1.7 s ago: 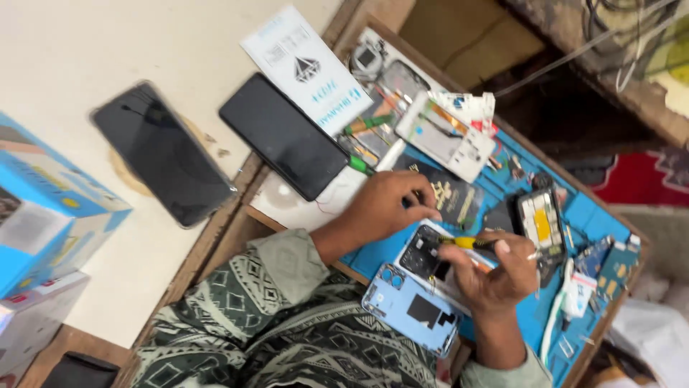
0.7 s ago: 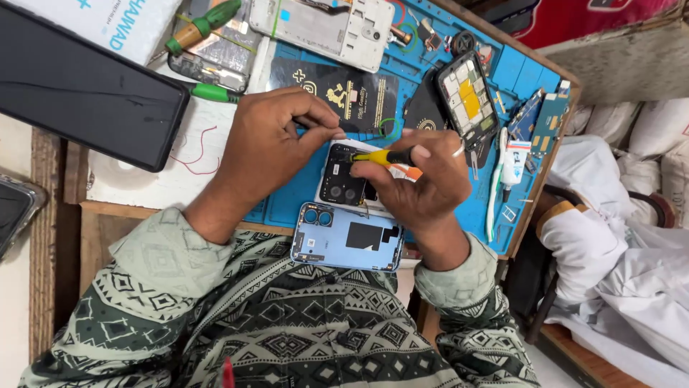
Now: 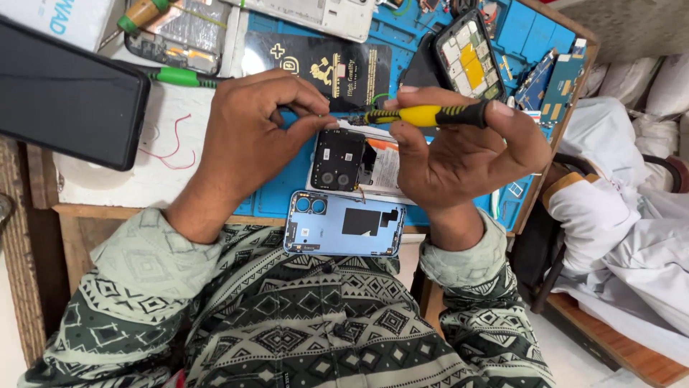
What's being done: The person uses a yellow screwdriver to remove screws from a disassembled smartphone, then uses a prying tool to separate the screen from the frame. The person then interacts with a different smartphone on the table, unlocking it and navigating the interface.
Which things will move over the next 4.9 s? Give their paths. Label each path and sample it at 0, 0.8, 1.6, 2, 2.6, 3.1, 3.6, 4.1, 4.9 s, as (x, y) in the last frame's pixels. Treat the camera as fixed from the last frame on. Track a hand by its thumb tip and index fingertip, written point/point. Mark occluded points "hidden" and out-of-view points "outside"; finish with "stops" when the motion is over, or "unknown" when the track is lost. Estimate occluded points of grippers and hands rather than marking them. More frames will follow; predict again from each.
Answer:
yellow and black screwdriver: (423, 115) (396, 125) (397, 121) (471, 138) (507, 201) (392, 211) (377, 200) (370, 196) (364, 195)
left hand: (329, 120)/(321, 110) (323, 124)/(320, 117) (329, 128)/(326, 114) (318, 120)/(340, 93) (329, 169)/(360, 122) (323, 198)/(349, 127) (322, 196)/(347, 129) (312, 196)/(345, 121) (313, 199)/(337, 118)
right hand: (389, 129)/(477, 109) (372, 137)/(454, 124) (371, 135)/(453, 119) (448, 145)/(541, 153) (487, 199)/(553, 218) (373, 214)/(416, 210) (359, 231)/(401, 209) (346, 218)/(392, 194) (344, 230)/(384, 196)

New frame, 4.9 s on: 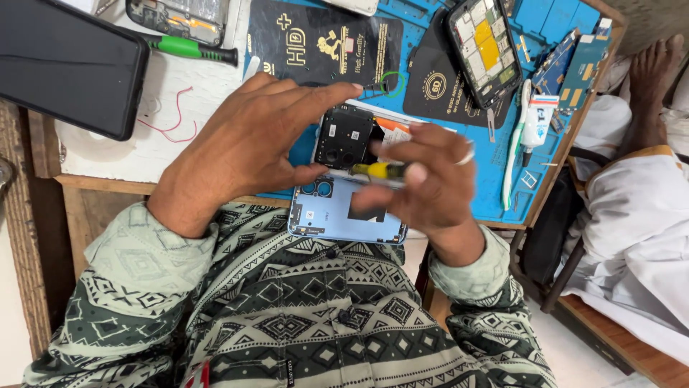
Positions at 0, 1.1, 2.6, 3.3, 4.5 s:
yellow and black screwdriver: (378, 170) (359, 188) (457, 68) (454, 89) (438, 105)
left hand: (322, 176)/(352, 88) (309, 169)/(346, 79) (356, 109)/(354, 96) stops
right hand: (354, 208)/(401, 171) (349, 204)/(383, 189) (445, 76)/(539, 52) (430, 110)/(526, 85) (412, 124)/(497, 117)

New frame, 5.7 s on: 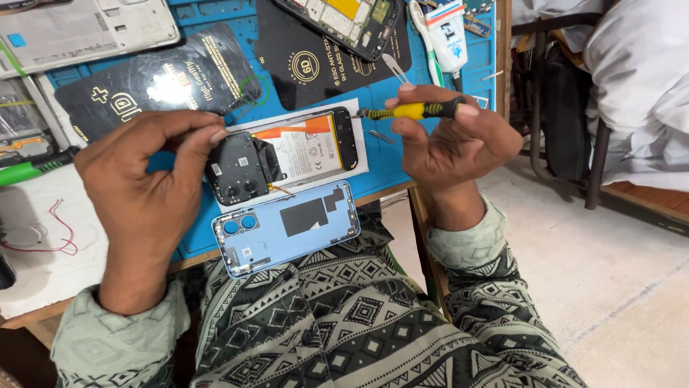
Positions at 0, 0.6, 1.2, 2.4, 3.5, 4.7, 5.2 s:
yellow and black screwdriver: (410, 111) (372, 122) (385, 107) (369, 125) (382, 129) (387, 105) (388, 103)
left hand: (221, 122)/(209, 115) (230, 141)/(220, 130) (302, 168)/(315, 159) (284, 151)/(289, 141) (281, 157)/(292, 144) (243, 129)/(242, 118) (246, 131)/(244, 117)
right hand: (399, 125)/(461, 112) (366, 149)/(413, 109) (366, 135)/(427, 91) (360, 146)/(405, 114) (342, 165)/(337, 110) (350, 122)/(342, 117) (352, 121)/(343, 117)

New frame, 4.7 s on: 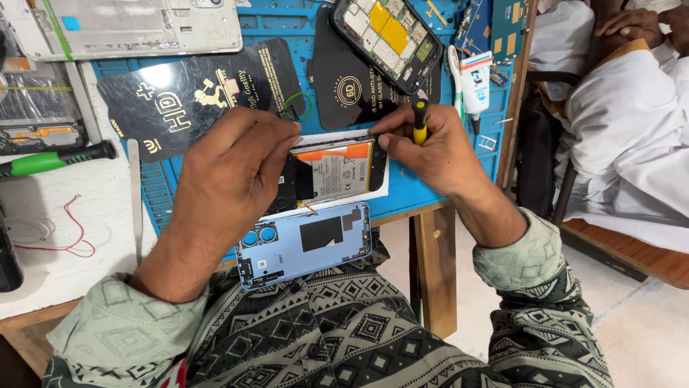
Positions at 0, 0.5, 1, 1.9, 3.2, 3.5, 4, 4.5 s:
yellow and black screwdriver: (420, 129) (422, 128) (422, 126) (422, 125) (433, 124) (450, 122) (478, 103) (502, 128)
left hand: (291, 139)/(293, 128) (293, 141)/(295, 127) (295, 142)/(296, 127) (294, 142)/(295, 127) (293, 137)/(293, 125) (293, 134)/(291, 127) (308, 142)/(307, 140) (424, 176)/(426, 155)
right hand: (382, 141)/(375, 136) (383, 140)/(376, 135) (386, 138)/(378, 136) (386, 141)/(378, 138) (404, 133)/(384, 125) (413, 122)/(404, 117) (463, 116)/(472, 82) (504, 146)/(501, 101)

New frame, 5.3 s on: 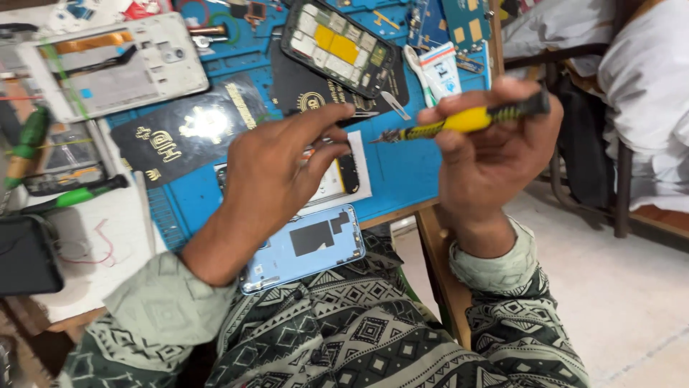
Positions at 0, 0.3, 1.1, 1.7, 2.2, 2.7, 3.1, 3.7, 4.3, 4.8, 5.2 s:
yellow and black screwdriver: (467, 121) (390, 163) (383, 161) (350, 240) (393, 258) (410, 141) (403, 140) (400, 155) (378, 151) (380, 158) (387, 139)
left hand: (347, 148)/(346, 109) (320, 165)/(299, 124) (317, 171)/(300, 133) (325, 266)/(316, 244) (358, 288)/(350, 252) (325, 207)/(316, 155) (329, 212)/(327, 154) (338, 202)/(343, 163) (330, 191)/(350, 171) stops
right hand: (448, 140)/(497, 97) (371, 172)/(416, 132) (370, 174)/(404, 140) (345, 256)/(376, 213) (379, 271)/(419, 246) (390, 149)/(450, 131) (384, 150)/(440, 134) (382, 164)/(436, 152) (367, 175)/(400, 137) (362, 173)/(402, 139) (366, 171)/(400, 130)

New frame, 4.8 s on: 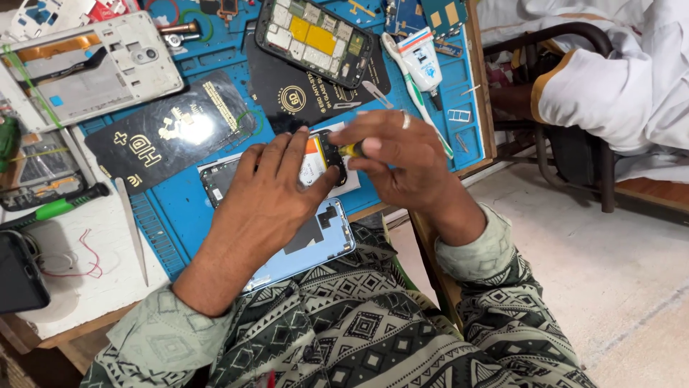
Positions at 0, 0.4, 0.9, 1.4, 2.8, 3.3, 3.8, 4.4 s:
yellow and black screwdriver: (354, 149) (362, 127) (352, 140) (350, 143) (269, 87) (212, 94) (259, 82) (281, 111)
left hand: (311, 188)/(332, 164) (313, 183)/(332, 159) (310, 187)/(329, 163) (311, 189)/(326, 164) (132, 182)/(117, 166) (92, 179)/(80, 172) (192, 168)/(175, 151) (221, 161)/(219, 155)
right hand: (338, 166)/(375, 128) (345, 162)/(374, 118) (342, 168)/(371, 132) (342, 166)/(369, 132) (270, 99)/(303, 59) (219, 102)/(221, 63) (252, 94)/(293, 40) (275, 125)/(331, 78)

